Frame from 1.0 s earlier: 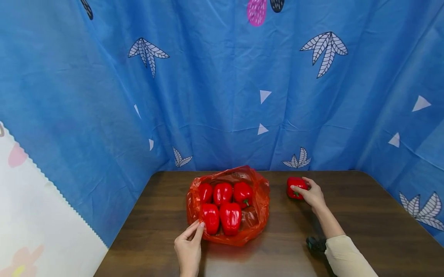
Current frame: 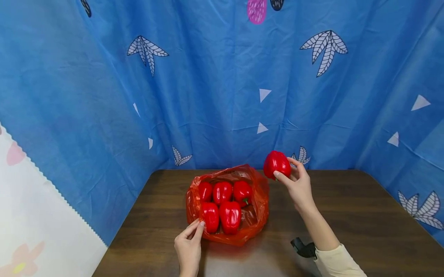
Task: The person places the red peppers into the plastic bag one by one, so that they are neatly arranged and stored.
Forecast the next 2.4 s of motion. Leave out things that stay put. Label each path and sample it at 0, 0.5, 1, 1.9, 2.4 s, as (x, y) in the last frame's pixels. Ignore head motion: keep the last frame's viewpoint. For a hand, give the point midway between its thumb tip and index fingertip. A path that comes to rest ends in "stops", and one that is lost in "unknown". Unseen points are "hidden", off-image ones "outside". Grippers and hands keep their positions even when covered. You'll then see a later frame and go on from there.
red bell pepper: (277, 165) (240, 180) (250, 194) (252, 210) (253, 212)
right hand: (283, 166) (244, 182) (251, 197) (253, 212) (253, 215)

